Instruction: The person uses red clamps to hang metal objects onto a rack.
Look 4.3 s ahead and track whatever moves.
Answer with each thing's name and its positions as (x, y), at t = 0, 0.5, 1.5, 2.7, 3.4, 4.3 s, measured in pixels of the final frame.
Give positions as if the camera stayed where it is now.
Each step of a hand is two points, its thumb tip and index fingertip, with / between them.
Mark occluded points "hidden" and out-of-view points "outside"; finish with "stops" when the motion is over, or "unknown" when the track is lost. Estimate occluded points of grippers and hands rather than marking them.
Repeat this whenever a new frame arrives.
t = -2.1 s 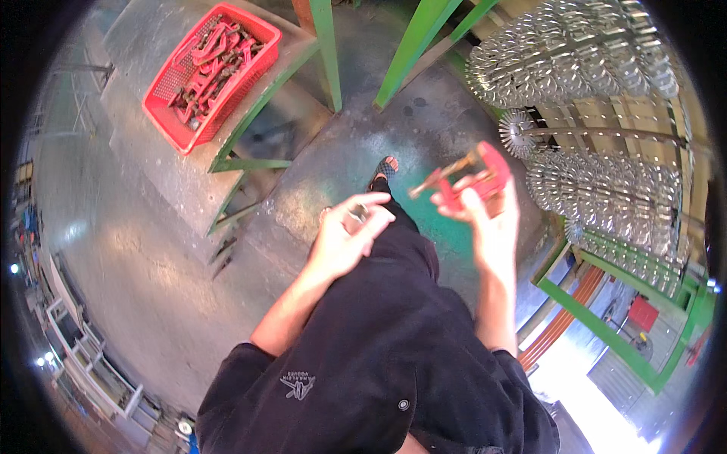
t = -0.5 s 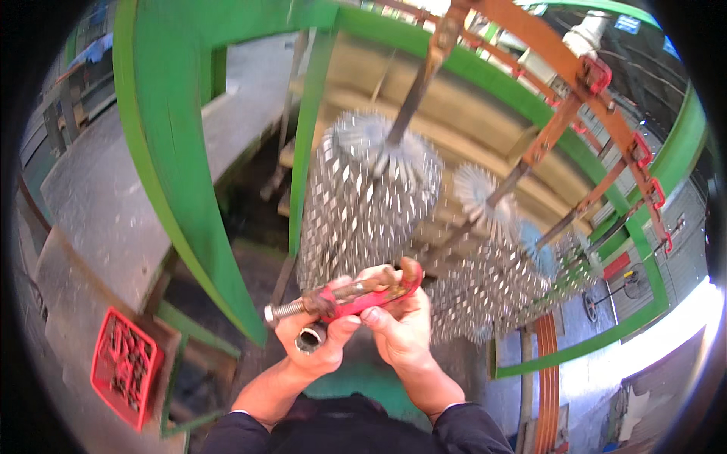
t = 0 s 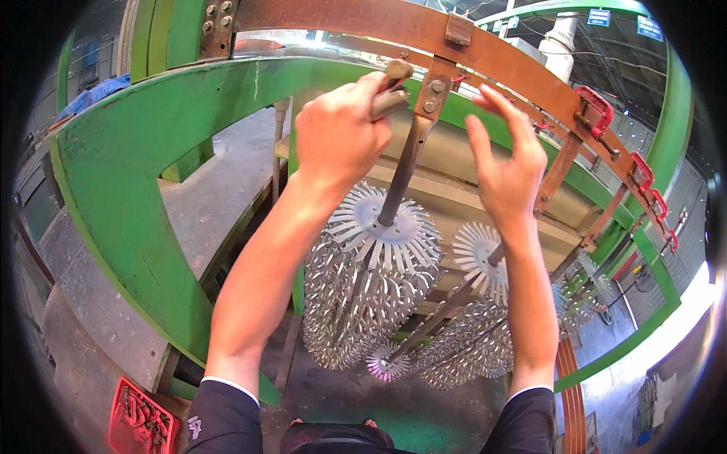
red C-clamp: (392, 77) (437, 76) (446, 55) (434, 52) hidden (453, 57)
metal socket wrench: (389, 103) (420, 105) (428, 82) (411, 72) (376, 61) (435, 86)
left hand: (383, 99)/(383, 79) (402, 95)/(421, 67) (414, 77)/(433, 51) (407, 68)/(424, 40) (379, 56)/(381, 32) (424, 78)/(439, 49)
right hand: (473, 120)/(482, 90) (446, 76)/(452, 61) (490, 56)/(501, 44) (474, 55)/(501, 59) (459, 68)/(461, 61) (476, 108)/(507, 56)

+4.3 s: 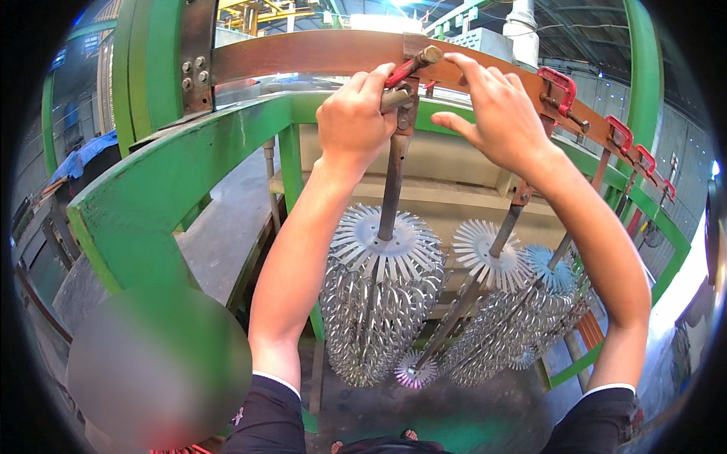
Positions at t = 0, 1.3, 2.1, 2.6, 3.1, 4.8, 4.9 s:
red C-clamp: (404, 70) (350, 332) outside outside hidden hidden hidden
red C-clamp: hidden hidden hidden outside outside (403, 358) (389, 356)
metal socket wrench: (395, 100) (378, 336) outside outside outside (349, 397) (341, 401)
left hand: (384, 95)/(391, 65) (388, 349)/(365, 336) outside outside outside (379, 407)/(379, 368) (370, 401)/(365, 365)
right hand: (436, 111)/(453, 56) (519, 406)/(496, 361) outside outside outside (433, 327)/(429, 310) (420, 327)/(417, 308)

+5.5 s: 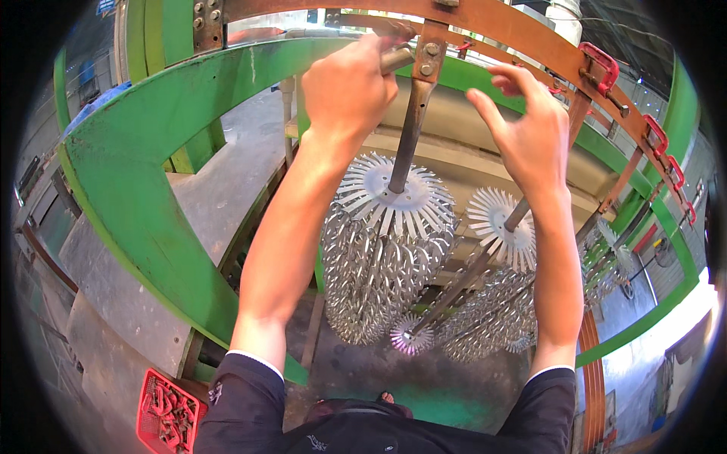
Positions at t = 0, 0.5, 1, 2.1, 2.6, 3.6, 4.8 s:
red C-clamp: (392, 34) (419, 35) (438, 14) (444, 12) (444, 9) outside (421, 6)
metal socket wrench: (396, 59) (418, 65) (427, 44) (441, 40) (441, 38) (441, 1) outside
left hand: (379, 63)/(379, 38) (402, 58)/(410, 32) (416, 40)/(420, 17) (425, 40)/(421, 26) (419, 38)/(416, 23) (455, 9)/(419, 13) (466, 6)/outside
right hand: (476, 98)/(494, 78) (441, 35)/(438, 17) (470, 18)/outside (471, 8)/(511, 2) (480, 1)/outside (395, 14)/outside (393, 5)/outside

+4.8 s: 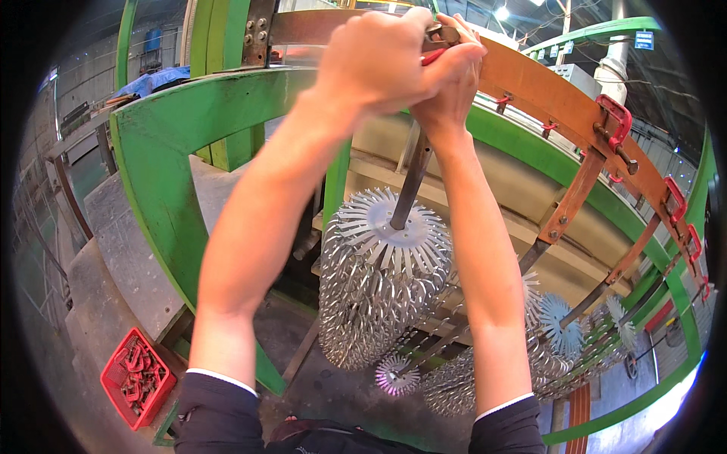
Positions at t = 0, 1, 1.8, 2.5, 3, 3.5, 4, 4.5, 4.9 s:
red C-clamp: (435, 51) (430, 60) (430, 49) (431, 39) (433, 38) (436, 37) (439, 36) (431, 58) (429, 64)
metal socket wrench: (433, 31) (441, 29) (447, 27) (425, 31) (450, 35) (452, 32) (438, 34) (445, 24) (434, 32)
left hand: (466, 50)/(414, 36) (461, 49)/(428, 21) (459, 32)/(421, 43) (474, 53)/(416, 24) (477, 26)/(439, 51) (461, 21)/(418, 35) (464, 54)/(433, 34) (455, 48)/(423, 19) (463, 56)/(432, 21)
right hand: (411, 49)/(433, 24) (407, 58)/(427, 28) (417, 45)/(437, 29) (398, 49)/(428, 24) (413, 54)/(434, 36) (421, 39)/(435, 26) (399, 47)/(435, 23) (408, 55)/(425, 42) (408, 57)/(414, 36)

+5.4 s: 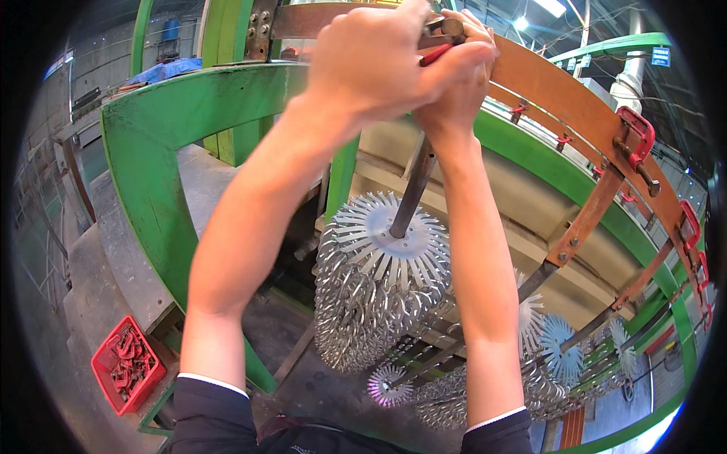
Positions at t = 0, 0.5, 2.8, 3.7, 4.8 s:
red C-clamp: (637, 135) (637, 135) (637, 135) hidden outside
metal socket wrench: (436, 28) (442, 23) hidden (305, 363) outside
left hand: (480, 64)/(424, 36) (458, 28)/(433, 10) (459, 32)/(416, 17) (334, 371)/(339, 367) outside
right hand: (406, 43)/(435, 20) (407, 43)/(441, 20) (438, 47)/(444, 26) unknown

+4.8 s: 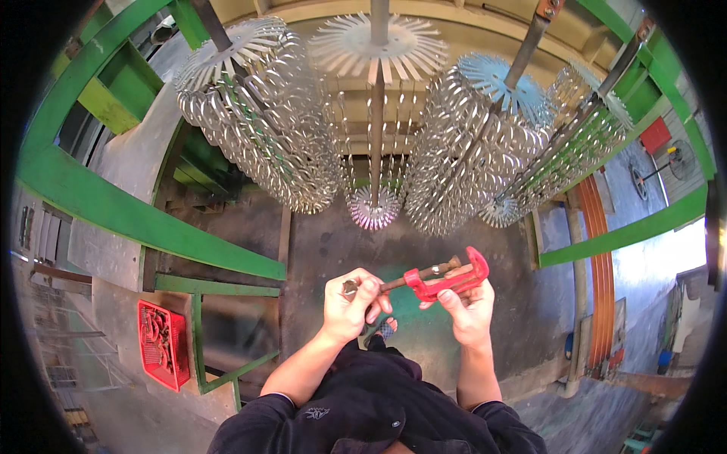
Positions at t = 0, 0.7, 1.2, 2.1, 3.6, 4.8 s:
metal socket wrench: (350, 289) outside outside hidden hidden hidden
left hand: (372, 280)/(384, 280) outside unknown
right hand: (440, 295)/(449, 257) outside unknown

